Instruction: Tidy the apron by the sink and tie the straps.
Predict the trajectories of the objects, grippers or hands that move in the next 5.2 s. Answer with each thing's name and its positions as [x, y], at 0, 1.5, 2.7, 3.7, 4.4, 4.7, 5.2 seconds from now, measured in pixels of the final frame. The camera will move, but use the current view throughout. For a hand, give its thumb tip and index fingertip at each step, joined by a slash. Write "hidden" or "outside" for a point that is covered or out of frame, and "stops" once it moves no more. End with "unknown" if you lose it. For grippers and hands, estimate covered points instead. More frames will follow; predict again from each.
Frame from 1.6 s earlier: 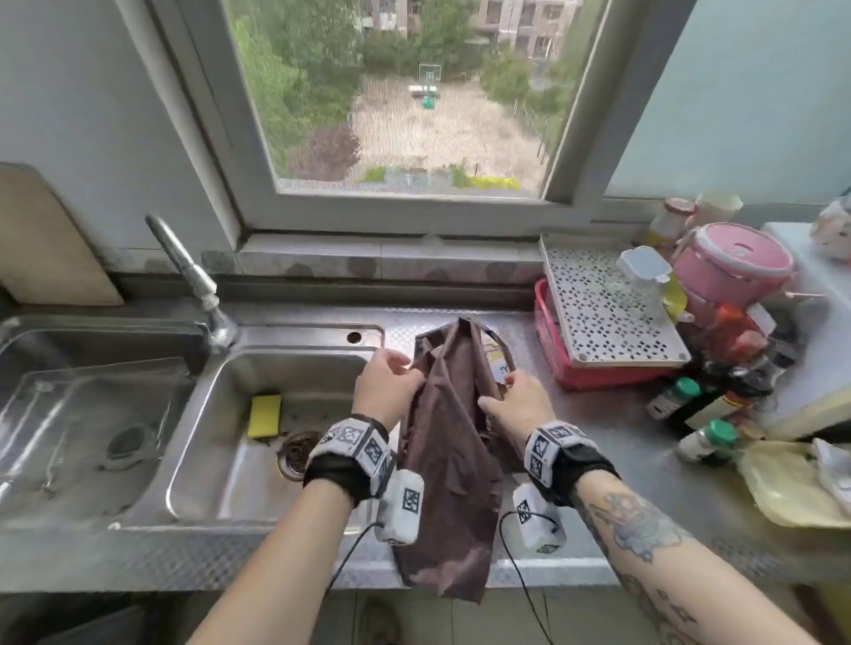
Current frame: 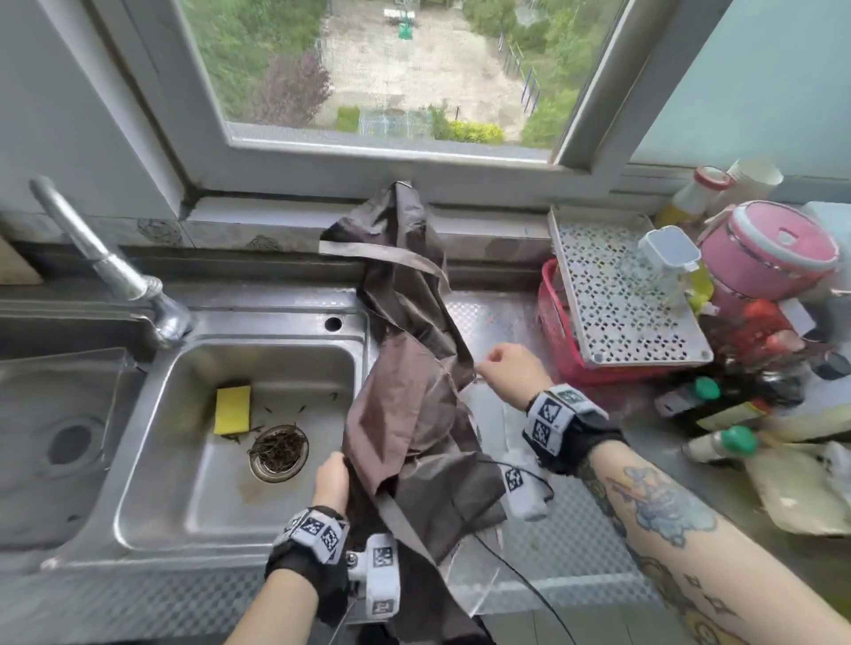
brown apron with beige straps: [415, 406] [473, 420] [423, 422] [412, 453] [420, 443] [418, 450] [397, 456]
left hand: [346, 462]/[360, 474] [457, 412]/[452, 379] [414, 425]/[402, 436] [467, 485]/[470, 500] [461, 461]/[467, 470] [456, 492]/[462, 506] [467, 571]/[466, 586]
right hand: [476, 364]/[483, 379] [534, 447]/[544, 456] [448, 345]/[452, 353] [480, 511]/[485, 506] [494, 586]/[508, 601] [488, 565]/[495, 557] [426, 449]/[428, 460]

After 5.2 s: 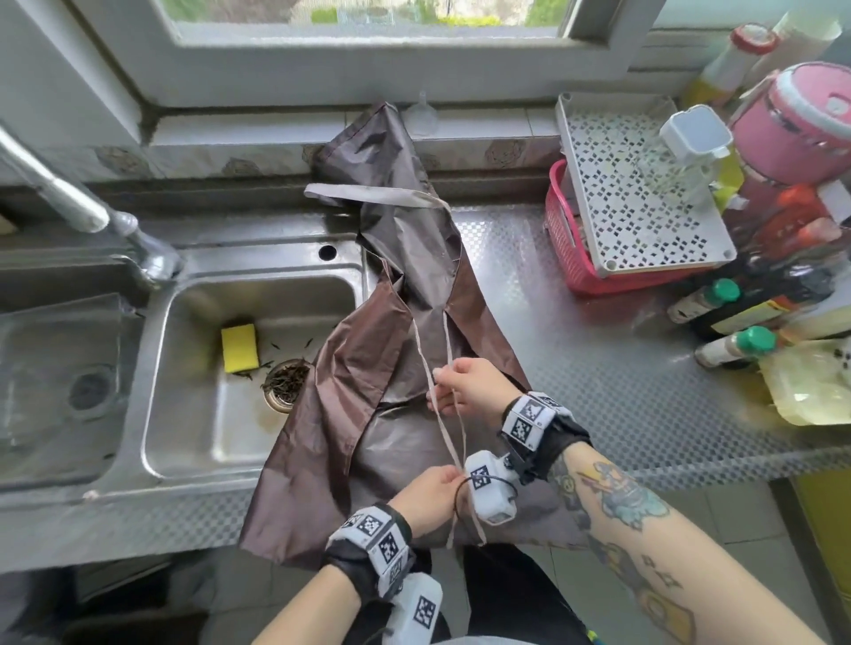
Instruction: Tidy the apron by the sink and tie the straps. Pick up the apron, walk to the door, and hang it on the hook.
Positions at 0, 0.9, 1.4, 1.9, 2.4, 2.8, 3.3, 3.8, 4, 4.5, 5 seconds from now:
brown apron with beige straps: [406, 379] [413, 361] [409, 366] [387, 351] [431, 465] outside hidden hidden hidden hidden hidden
left hand: [481, 478]/[480, 491] [444, 373]/[446, 391] [366, 353]/[376, 357] [313, 262]/[326, 260] outside unknown
right hand: [434, 370]/[437, 381] [449, 357]/[468, 371] [342, 219]/[358, 177] [339, 179]/[354, 194] outside/[712, 28] unknown

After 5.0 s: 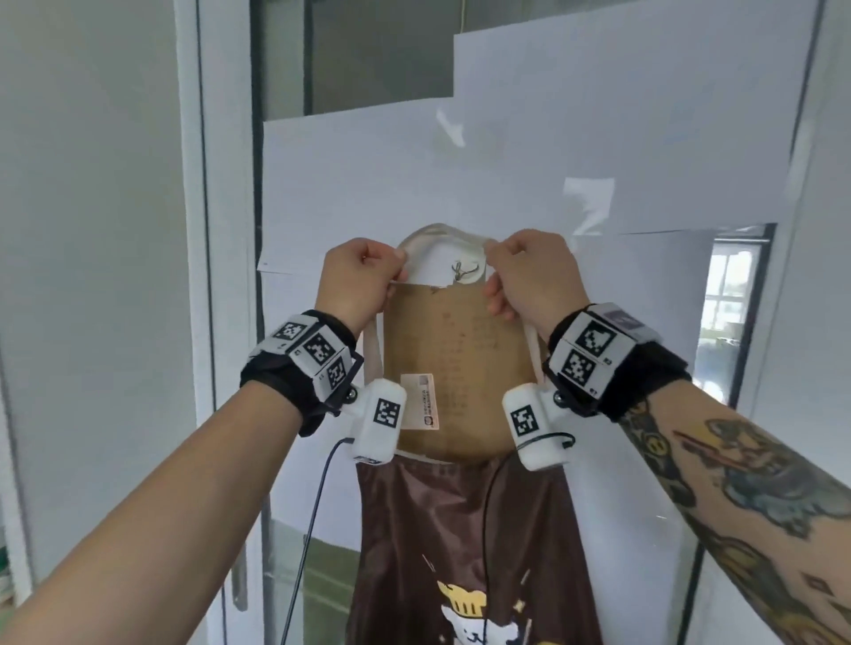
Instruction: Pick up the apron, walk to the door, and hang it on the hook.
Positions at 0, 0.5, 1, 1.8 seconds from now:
brown apron with beige straps: [472, 585] [458, 610] [389, 640] outside
left hand: [401, 254]/[401, 265] [432, 290]/[434, 300] [426, 337]/[431, 342] [400, 438]/[404, 434]
right hand: [494, 242]/[490, 265] [495, 305]/[488, 325] [481, 345]/[483, 368] [478, 441]/[493, 446]

